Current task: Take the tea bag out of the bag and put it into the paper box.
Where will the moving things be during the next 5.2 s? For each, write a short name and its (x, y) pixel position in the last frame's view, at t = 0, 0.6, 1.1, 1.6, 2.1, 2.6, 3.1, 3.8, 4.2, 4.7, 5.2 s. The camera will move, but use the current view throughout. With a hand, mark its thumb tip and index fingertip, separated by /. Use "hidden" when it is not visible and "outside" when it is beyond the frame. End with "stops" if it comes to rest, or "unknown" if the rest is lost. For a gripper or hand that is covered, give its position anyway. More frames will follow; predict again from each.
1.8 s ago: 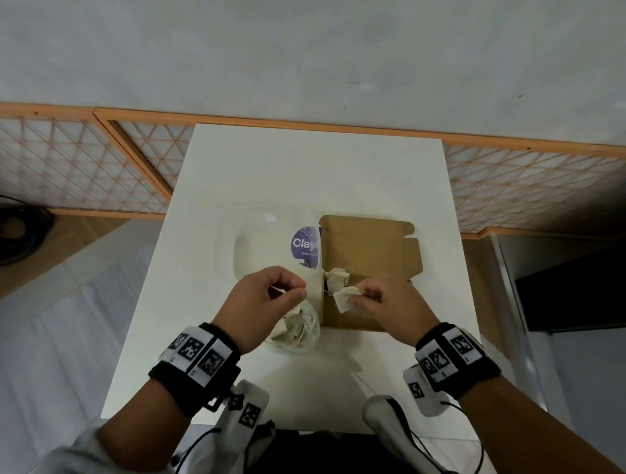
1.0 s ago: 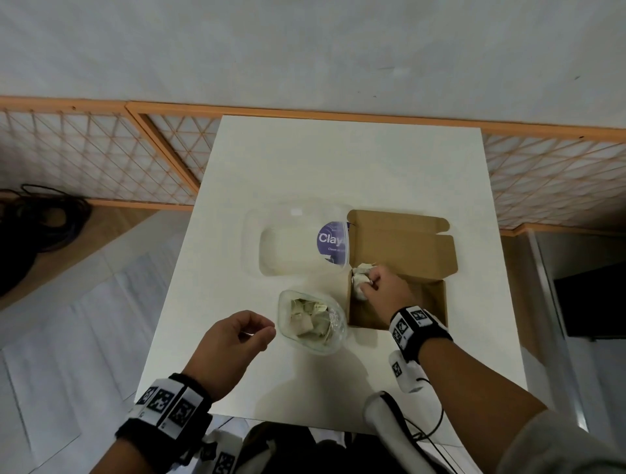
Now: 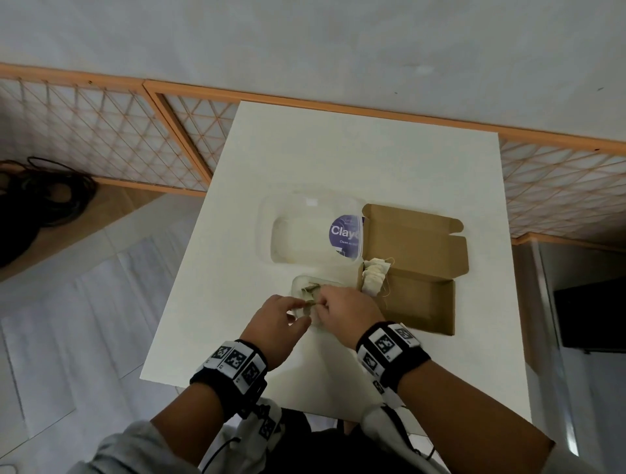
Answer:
white tea bags with strings: hidden (340, 295) (344, 290) (320, 295) (288, 281) (278, 282) (297, 275) (366, 280) (350, 247) (359, 259) (359, 258)
clear plastic bag of tea bags: (312, 297) (330, 306) stops
left hand: (308, 313)/(305, 300) (333, 306)/(326, 269) (343, 276)/(331, 277) (317, 289)/(317, 291) (283, 272)/(280, 275) (272, 270)/(270, 275) (295, 263)/(297, 258) (368, 266)/(368, 272) (346, 237)/(350, 238) (347, 248)/(344, 257) (353, 254)/(344, 259)
right hand: (318, 300)/(320, 307) (354, 286)/(353, 291) (361, 280)/(336, 259) (342, 276)/(332, 281) (331, 296)/(322, 290) (331, 299)/(331, 306) (373, 267)/(368, 269) (382, 253)/(371, 250) (384, 245)/(339, 268) (423, 216)/(407, 234) (390, 232)/(378, 250)

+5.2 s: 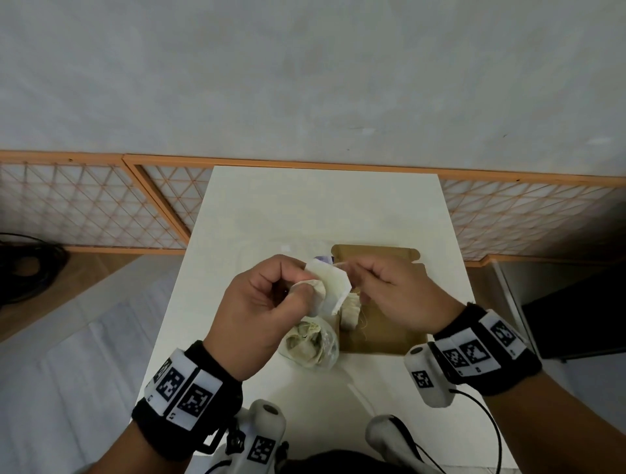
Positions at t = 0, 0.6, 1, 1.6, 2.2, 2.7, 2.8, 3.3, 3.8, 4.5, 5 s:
white tea bags with strings: (323, 289) (318, 279) (322, 275) (325, 304) (296, 298) (255, 331) (252, 336) (257, 335) (270, 339) (302, 359) (340, 358)
left hand: (315, 285)/(310, 291) (310, 276)/(310, 280) (303, 273)/(305, 272) (322, 293)/(323, 296) (295, 285)/(294, 290) (249, 319)/(245, 324) (248, 323)/(243, 328) (249, 321)/(245, 327) (263, 325)/(260, 328) (308, 346)/(313, 349) (334, 352)/(340, 351)
right hand: (347, 265)/(340, 282) (350, 259)/(338, 237) (342, 274)/(335, 277) (343, 280)/(346, 296) (307, 294)/(311, 310) (314, 338)/(307, 332) (315, 341)/(304, 337) (300, 323)/(312, 327) (319, 318)/(316, 324) (323, 297)/(315, 304) (365, 262)/(355, 271)

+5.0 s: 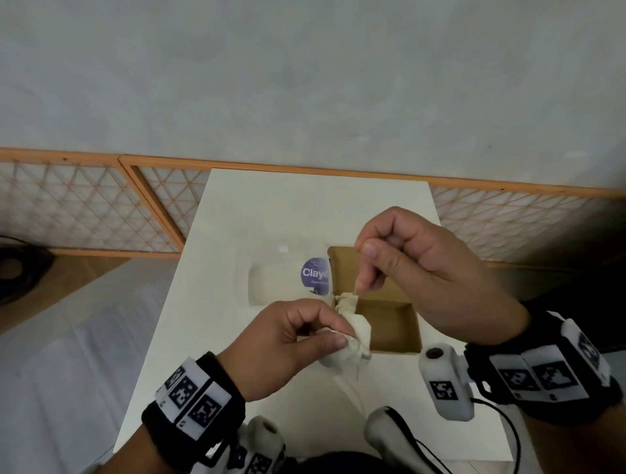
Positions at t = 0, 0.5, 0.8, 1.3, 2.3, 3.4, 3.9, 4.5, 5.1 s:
white tea bags with strings: (347, 340) (364, 327) (370, 310) (363, 297) (370, 288) (368, 330) (345, 322) stops
left hand: (340, 337)/(345, 337) (356, 326)/(364, 324) (354, 314)/(361, 314) (351, 290)/(353, 287) (362, 277)/(365, 277) (289, 337)/(287, 333) (272, 363)/(270, 360) (286, 351)/(285, 349) (293, 346)/(296, 346)
right hand: (372, 249)/(362, 257) (398, 242)/(389, 232) (391, 276)/(371, 251) (370, 273)/(364, 285) (382, 269)/(377, 284) (370, 324)/(372, 329) (346, 317)/(348, 320) (349, 321)/(356, 321) (344, 329)/(344, 339)

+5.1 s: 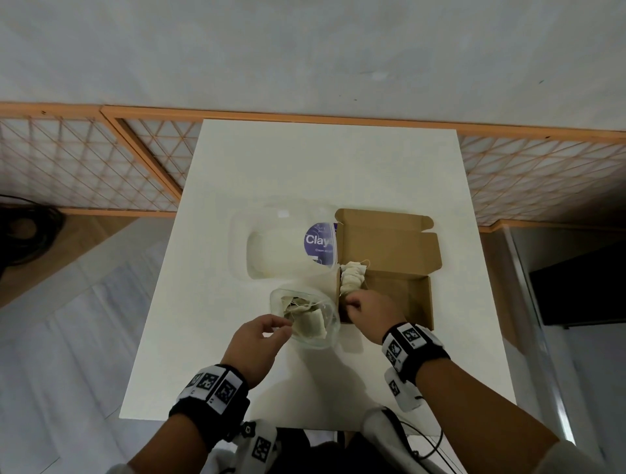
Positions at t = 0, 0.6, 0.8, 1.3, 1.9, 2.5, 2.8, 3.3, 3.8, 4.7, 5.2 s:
white tea bag with string: hidden hidden hidden (309, 307) (311, 289) (307, 289) (304, 277) (347, 321) (396, 332) (377, 306) (353, 253)
clear plastic bag of tea bags: (306, 316) (295, 308) (292, 306) (298, 309) (311, 313) stops
left hand: (290, 327)/(294, 326) (289, 324)/(292, 326) (287, 321)/(288, 323) (300, 320)/(286, 282) (306, 283)/(309, 285) (305, 280)/(301, 291) (299, 266)/(301, 269) (348, 326)/(342, 322) (393, 334)/(399, 337) (371, 297)/(378, 294) (338, 235)/(349, 242)
right hand: (349, 305)/(349, 316) (299, 310)/(300, 305) (311, 312)/(308, 313) (314, 300)/(320, 306) (346, 262)/(342, 268) (353, 245)/(340, 238) (363, 241)/(329, 246) (421, 202)/(370, 208) (477, 134)/(436, 135) (391, 265)/(369, 264) (392, 223)/(385, 234)

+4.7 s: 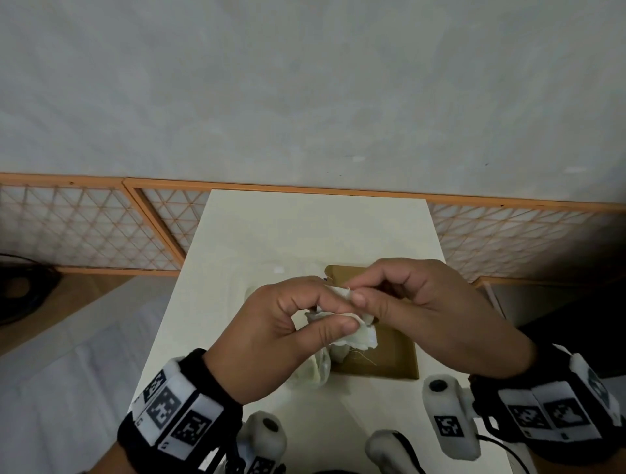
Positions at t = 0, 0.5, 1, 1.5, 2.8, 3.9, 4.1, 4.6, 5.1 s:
white tea bag with string: (350, 324) (333, 288) (328, 282) (377, 305) (357, 322) (360, 326) stops
white tea bag with string: hidden hidden hidden hidden hidden hidden hidden (312, 338) (302, 328)
left hand: (347, 321)/(353, 319) (323, 277)/(331, 281) (321, 273)/(324, 256) (313, 322)/(309, 320) (298, 359)/(296, 359) (313, 356)/(311, 351) (314, 355)/(312, 354) (307, 334)/(298, 337) (304, 329)/(307, 327)
right hand: (359, 295)/(345, 297) (360, 268)/(356, 276) (346, 283)/(341, 264) (389, 302)/(385, 306) (363, 312)/(366, 319) (352, 364)/(351, 368) (347, 363)/(347, 366) (338, 339)/(337, 330) (316, 316)/(317, 329)

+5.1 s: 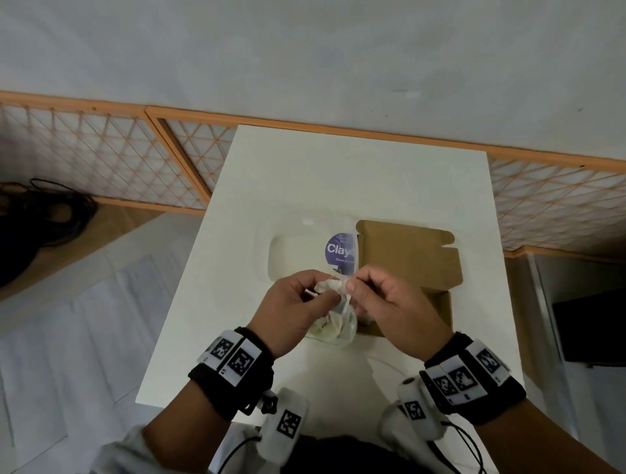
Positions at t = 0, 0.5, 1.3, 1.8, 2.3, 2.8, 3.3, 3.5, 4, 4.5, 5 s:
white tea bag with string: (333, 294) (328, 313) (339, 299) (313, 261) (367, 325) (397, 344) (387, 335) (377, 330) (335, 309) (269, 306) (261, 329)
left hand: (335, 295)/(339, 293) (327, 298)/(328, 316) (339, 291)/(335, 299) (301, 249)/(308, 265) (364, 310)/(361, 318) (388, 320)/(383, 328) (378, 323)/(379, 334) (367, 317)/(369, 327) (334, 295)/(331, 287) (269, 292)/(270, 294) (259, 319)/(261, 322)
right hand: (351, 283)/(350, 297) (351, 267)/(348, 282) (350, 269)/(361, 290) (385, 232)/(363, 249) (418, 204)/(400, 240) (461, 204)/(435, 245) (417, 248)/(411, 230) (415, 281)/(394, 272) (351, 287)/(349, 304) (329, 288)/(337, 306) (309, 298)/(324, 312)

